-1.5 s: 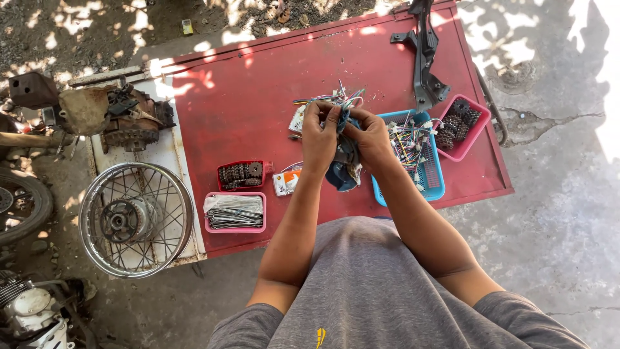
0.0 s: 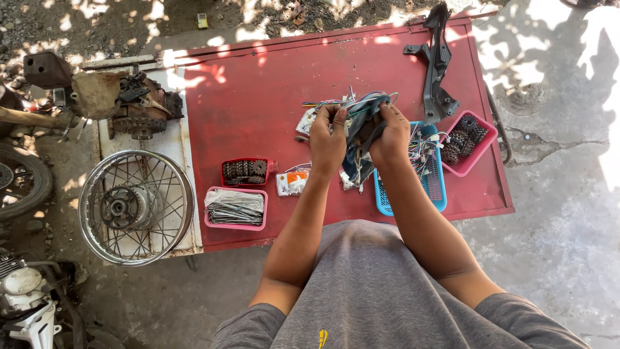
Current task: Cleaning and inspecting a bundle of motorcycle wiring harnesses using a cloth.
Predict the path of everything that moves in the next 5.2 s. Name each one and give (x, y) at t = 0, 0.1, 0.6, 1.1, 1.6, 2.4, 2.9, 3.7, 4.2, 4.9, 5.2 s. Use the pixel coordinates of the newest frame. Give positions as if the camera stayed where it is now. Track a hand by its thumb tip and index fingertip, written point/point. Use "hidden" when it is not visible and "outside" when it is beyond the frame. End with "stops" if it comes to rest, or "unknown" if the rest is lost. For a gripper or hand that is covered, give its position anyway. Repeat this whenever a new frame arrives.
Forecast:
blue-grey cleaning cloth: (362, 134) (363, 134) (389, 111) (380, 125) (385, 148) (356, 150) (357, 143) (362, 140) (368, 134) (365, 123) (367, 118)
multicolored wire harness with white connectors: (366, 101) (367, 101) (390, 103) (389, 102) (332, 102) (356, 95) (348, 97) (332, 82) (327, 85) (371, 109) (373, 109)
left hand: (341, 110)/(347, 113) (341, 111)/(347, 115) (348, 117)/(353, 129) (352, 116)/(351, 129) (323, 108)/(330, 112) (348, 117)/(352, 114) (346, 112)/(349, 109) (322, 106)/(322, 101) (331, 108)/(330, 103) (350, 117)/(353, 113) (350, 115)/(352, 110)
right hand: (384, 104)/(379, 103) (387, 104)/(383, 104) (414, 98)/(414, 93) (411, 95)/(411, 92) (390, 105)/(388, 111) (357, 107)/(355, 112) (347, 127)/(347, 126) (369, 118)/(366, 116) (386, 103)/(378, 96) (386, 100)/(387, 86) (385, 104)/(395, 80)

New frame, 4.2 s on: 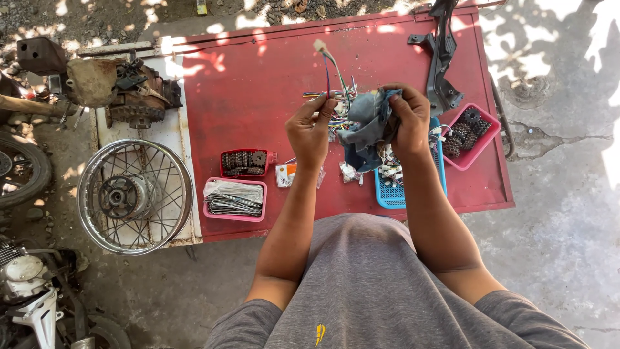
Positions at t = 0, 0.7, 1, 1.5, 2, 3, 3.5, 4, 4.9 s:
blue-grey cleaning cloth: (370, 128) (368, 116) (370, 111) (366, 116) (369, 124) (362, 122) (360, 124) (345, 155) (351, 149)
multicolored wire harness with white connectors: (329, 76) (375, 102) (376, 102) (369, 89) (374, 96) (349, 108) (343, 109) (301, 113) (327, 94)
left hand: (333, 101)/(332, 95) (353, 110)/(356, 106) (352, 108)/(355, 103) (349, 109)/(347, 101) (354, 115)/(355, 108) (348, 104)/(349, 94) (340, 98)/(341, 95) (313, 87)/(313, 82) (328, 90)/(323, 83)
right hand: (391, 96)/(382, 88) (390, 93)/(392, 79) (389, 97)/(400, 72) (382, 102)/(387, 72) (383, 95)/(407, 61) (353, 125)/(369, 107) (354, 118)/(368, 104) (346, 134)/(359, 120) (338, 142)/(346, 127)

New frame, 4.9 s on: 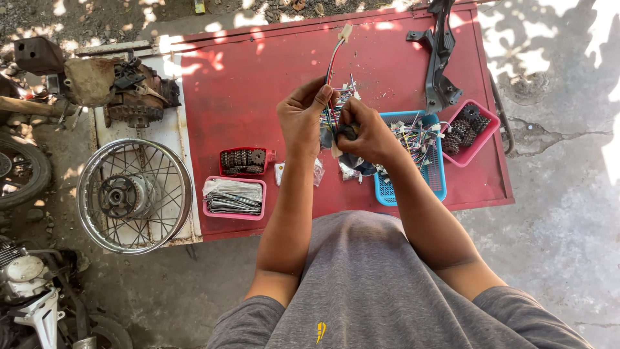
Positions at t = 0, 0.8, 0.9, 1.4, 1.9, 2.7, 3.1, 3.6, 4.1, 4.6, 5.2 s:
blue-grey cleaning cloth: (353, 147) (371, 119) (373, 115) (377, 114) (348, 132) (316, 118) (277, 148) (305, 144) (296, 151) (341, 138) (392, 116)
multicolored wire harness with white connectors: (329, 92) (357, 101) (359, 102) (371, 104) (338, 114) (265, 150) (264, 177) (211, 157) (254, 152) (307, 129) (337, 121)
left hand: (330, 88)/(325, 80) (346, 97)/(350, 104) (346, 102)/(354, 101) (357, 105)/(364, 102) (329, 95)/(335, 97) (270, 128)/(279, 144) (279, 139)/(277, 164) (173, 147)/(193, 157) (285, 153)/(281, 139) (328, 135)/(326, 123) (359, 122)/(363, 115)
right hand: (340, 140)/(347, 125) (371, 90)/(382, 68) (378, 88)/(405, 57) (397, 96)/(419, 61) (344, 131)/(337, 101) (335, 95)/(319, 89) (281, 119)/(287, 135) (324, 121)/(313, 127) (313, 122)/(312, 121) (351, 106)/(353, 103) (428, 97)/(425, 91)

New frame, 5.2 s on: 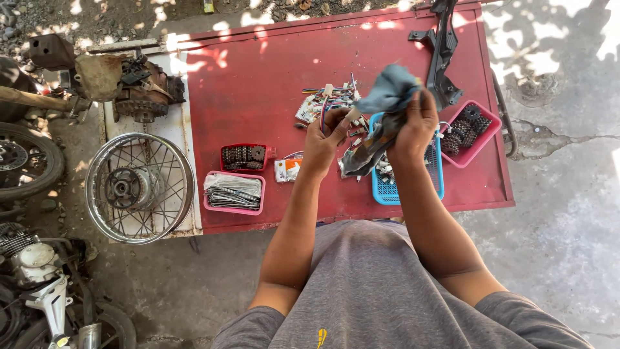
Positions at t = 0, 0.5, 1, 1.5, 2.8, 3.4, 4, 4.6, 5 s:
blue-grey cleaning cloth: (383, 114) (420, 114) (423, 117) (396, 107) (340, 105) (348, 128) (339, 108) (347, 112) (386, 101)
multicolored wire harness with white connectors: (326, 118) (344, 120) (355, 122) (333, 110) (324, 98) (333, 109) (294, 110) (297, 114) (283, 109)
left hand: (347, 120)/(352, 113) (359, 117)/(368, 111) (365, 120)/(376, 125) (340, 107)/(354, 119) (325, 107)/(332, 110) (330, 103)/(340, 94) (324, 92)/(325, 94) (330, 97)/(331, 95) (310, 88)/(312, 87)
right hand: (418, 95)/(415, 89) (448, 93)/(445, 89) (451, 96)/(442, 93) (409, 97)/(412, 78) (332, 114)/(338, 110) (341, 111)/(343, 110) (327, 108)/(335, 104) (344, 93)/(346, 96) (411, 75)/(411, 79)

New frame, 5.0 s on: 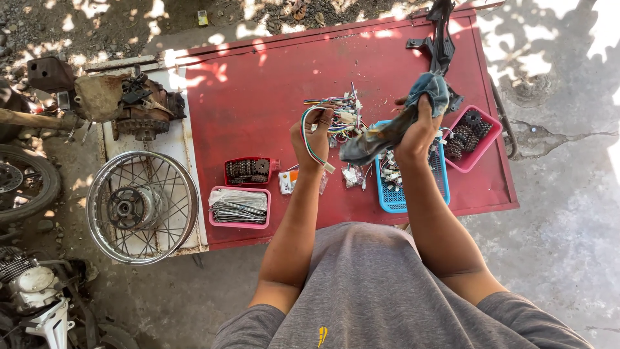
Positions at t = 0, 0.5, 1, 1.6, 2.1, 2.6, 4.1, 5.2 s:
blue-grey cleaning cloth: (405, 118) (368, 140) (388, 146) (443, 141) (463, 168) (464, 162) (334, 182) (344, 147)
multicolored wire harness with white connectors: (304, 131) (317, 130) (339, 135) (398, 136) (395, 134) (387, 134) hidden hidden
bundle of thin brown and dark wires: hidden hidden hidden hidden hidden hidden (315, 172) (334, 121)
left hand: (331, 110)/(332, 108) (347, 113)/(349, 111) (376, 123)/(378, 125) (407, 119)/(405, 125) (421, 109)/(423, 120) (407, 135)/(404, 141) (313, 170)/(317, 168) (330, 133)/(330, 132)
right hand: (430, 93)/(429, 97) (348, 129)/(354, 126) (381, 124)/(383, 123) (442, 145)/(439, 122) (454, 148)/(457, 148) (448, 139)/(455, 137) (330, 174)/(333, 169) (342, 127)/(338, 128)

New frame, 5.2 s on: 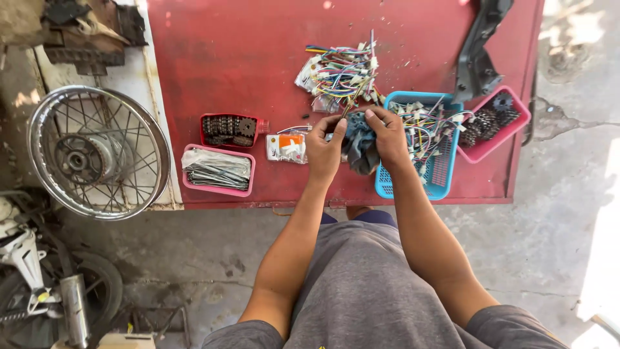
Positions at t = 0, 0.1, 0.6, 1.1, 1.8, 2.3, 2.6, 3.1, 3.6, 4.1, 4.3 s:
blue-grey cleaning cloth: (359, 142) (368, 141) (385, 169) (390, 202) (424, 185) (405, 189) (407, 187) (392, 208) (384, 212) (381, 200) (380, 197)
bundle of thin brown and dark wires: (353, 103) (366, 99) (402, 122) (410, 141) (263, 110) (398, 132) (405, 134) (382, 135) (389, 139) stops
left hand: (345, 122)/(345, 118) (351, 126)/(350, 121) (369, 146)/(371, 145) (387, 156)/(391, 172) (247, 118)/(262, 148) (404, 166)/(403, 153) (413, 177)/(412, 160) (375, 154)/(391, 179) (381, 178)/(390, 177) (365, 157)/(374, 177) (360, 149)/(373, 170)
right hand: (363, 113)/(356, 112) (369, 118)/(362, 106) (384, 135)/(385, 142) (391, 161)/(401, 181) (508, 149)/(497, 167) (431, 143)/(412, 134) (448, 136)/(427, 128) (420, 146)/(402, 153) (378, 164)/(379, 157) (388, 153)/(389, 150) (387, 150)/(389, 147)

